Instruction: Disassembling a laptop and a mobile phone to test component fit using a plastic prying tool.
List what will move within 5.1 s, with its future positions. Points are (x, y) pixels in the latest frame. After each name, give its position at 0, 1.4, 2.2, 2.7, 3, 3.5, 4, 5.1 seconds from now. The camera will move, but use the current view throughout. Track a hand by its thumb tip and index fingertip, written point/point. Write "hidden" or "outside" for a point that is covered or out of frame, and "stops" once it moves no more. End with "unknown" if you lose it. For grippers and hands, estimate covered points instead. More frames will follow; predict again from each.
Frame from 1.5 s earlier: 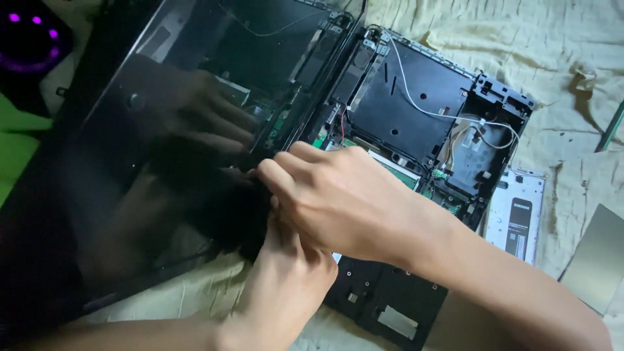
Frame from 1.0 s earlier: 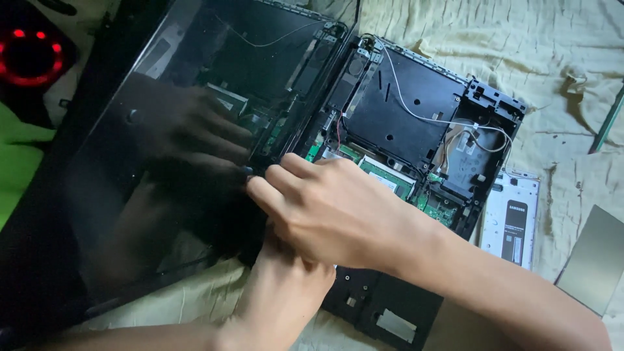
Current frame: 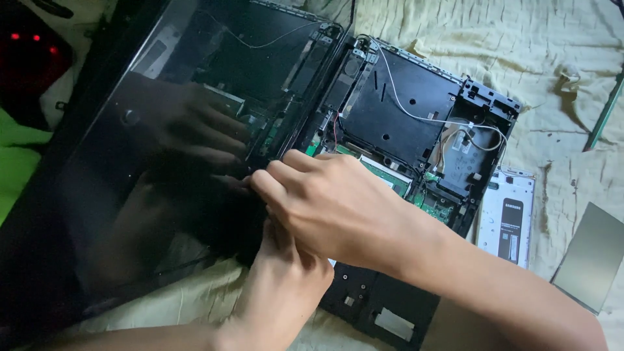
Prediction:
white plastic prying tool: hidden hidden hidden hidden hidden hidden (612, 262) (519, 250)
left hand: (294, 249)/(296, 235) (293, 245)/(293, 216) (294, 243)/(297, 222) (285, 242)/(289, 221) (295, 242)/(299, 217) (301, 251)/(294, 226) (362, 258)/(325, 219) (448, 335)/(456, 302)
right hand: (274, 200)/(277, 187) (277, 192)/(299, 177) (281, 203)/(293, 192) (295, 201)/(294, 190) (286, 207)/(296, 190) (325, 194)/(330, 191) (575, 258)/(571, 243) (501, 252)/(508, 244)

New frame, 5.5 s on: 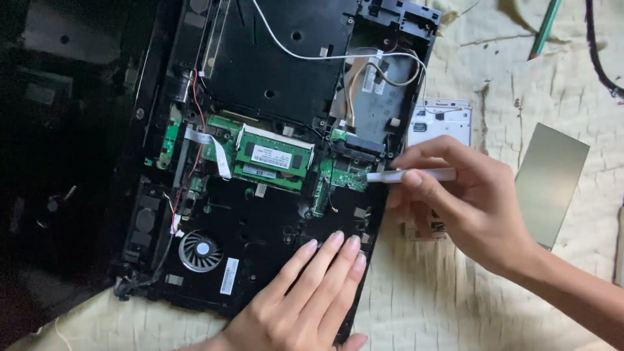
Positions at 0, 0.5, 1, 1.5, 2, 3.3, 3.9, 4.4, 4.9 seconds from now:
white plastic prying tool: (411, 175) (417, 216) (409, 209) (409, 206) (396, 201) (402, 192) (378, 193) (360, 200) (388, 189)
left hand: (370, 330)/(363, 259) (355, 291)/(362, 272) (355, 295)/(361, 272) (357, 312)/(365, 275) (363, 331)/(363, 275) (359, 332)/(365, 276) (359, 335)/(365, 277) (360, 339)/(365, 279) (360, 340)/(366, 279)
right hand: (408, 182)/(400, 170) (396, 226)/(401, 214) (389, 215)/(376, 190) (390, 212)/(378, 199) (377, 194)/(376, 180) (383, 196)/(387, 194) (380, 202)/(379, 188) (380, 206)/(370, 188) (384, 201)/(373, 176)

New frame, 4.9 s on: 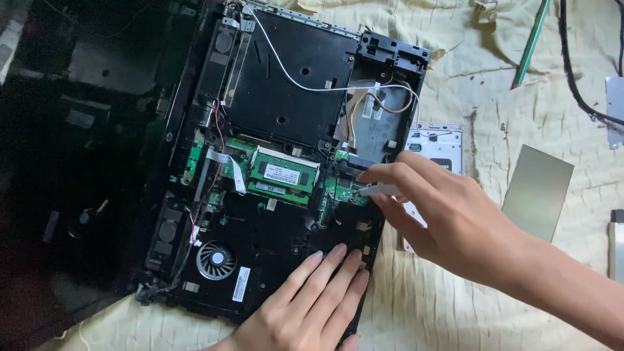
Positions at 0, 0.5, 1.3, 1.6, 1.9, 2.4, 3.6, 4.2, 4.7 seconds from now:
white plastic prying tool: (382, 190) (371, 195) (387, 191) (387, 189) (400, 177) (369, 165) hidden hidden hidden
right hand: (379, 201)/(368, 179) (374, 203)/(370, 189) (382, 204)/(362, 176) (379, 200)/(369, 180) (390, 188)/(384, 168) (369, 174)/(371, 164) (369, 180)/(357, 150) (360, 198)/(357, 189) (350, 204)/(349, 190)

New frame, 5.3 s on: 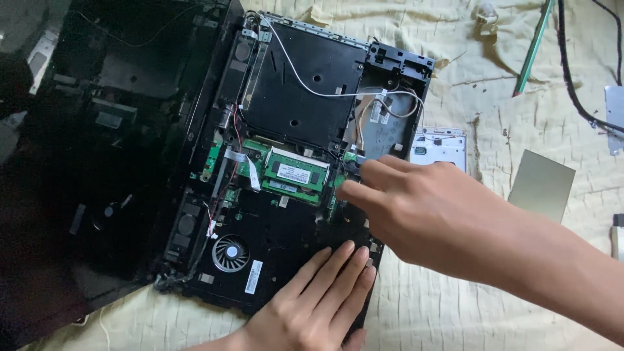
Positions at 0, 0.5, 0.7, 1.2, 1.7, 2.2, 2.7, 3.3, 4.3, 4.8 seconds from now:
right hand: (373, 207)/(357, 193) (363, 207)/(353, 184) (365, 202)/(336, 178) (374, 202)/(357, 189) (367, 207)/(370, 198) (414, 180)/(401, 150) (389, 189)/(384, 158) (388, 184)/(394, 166) (388, 182)/(391, 167) (405, 174)/(404, 159)

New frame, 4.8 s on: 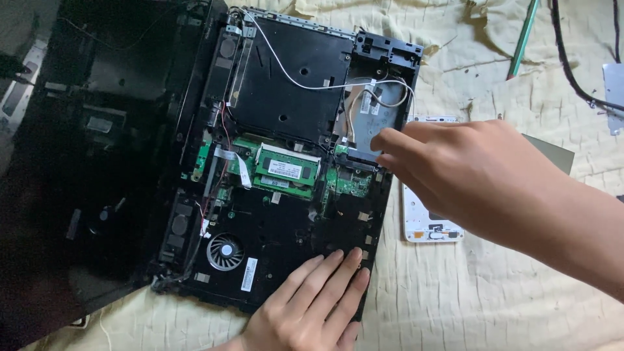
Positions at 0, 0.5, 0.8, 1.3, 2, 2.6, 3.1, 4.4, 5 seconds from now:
right hand: (395, 162)/(393, 147) (391, 166)/(394, 152) (391, 165)/(399, 152) (391, 157)/(401, 143) (387, 156)/(380, 144) (390, 161)/(371, 136) (404, 164)/(371, 141) (389, 164)/(388, 152) (396, 168)/(377, 144)

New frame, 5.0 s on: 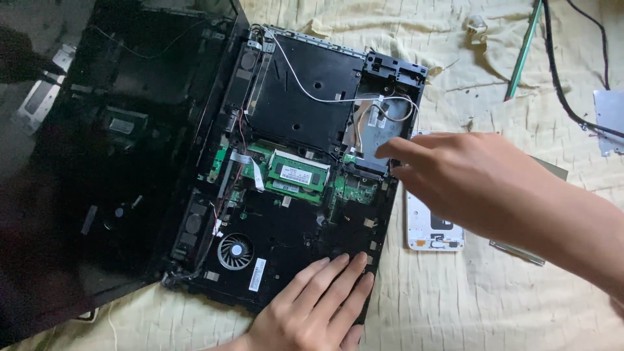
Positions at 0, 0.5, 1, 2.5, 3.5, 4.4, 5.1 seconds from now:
left hand: (360, 324)/(367, 277) (360, 323)/(368, 278) (359, 324)/(366, 279) (349, 332)/(363, 286) (353, 301)/(362, 280) (357, 294)/(362, 281) (352, 304)/(363, 285)
right hand: (402, 178)/(385, 156) (400, 173)/(386, 141) (398, 172)/(389, 158) (386, 167)/(372, 145) (390, 172)/(387, 164) (388, 180)/(378, 155) (407, 182)/(382, 157)

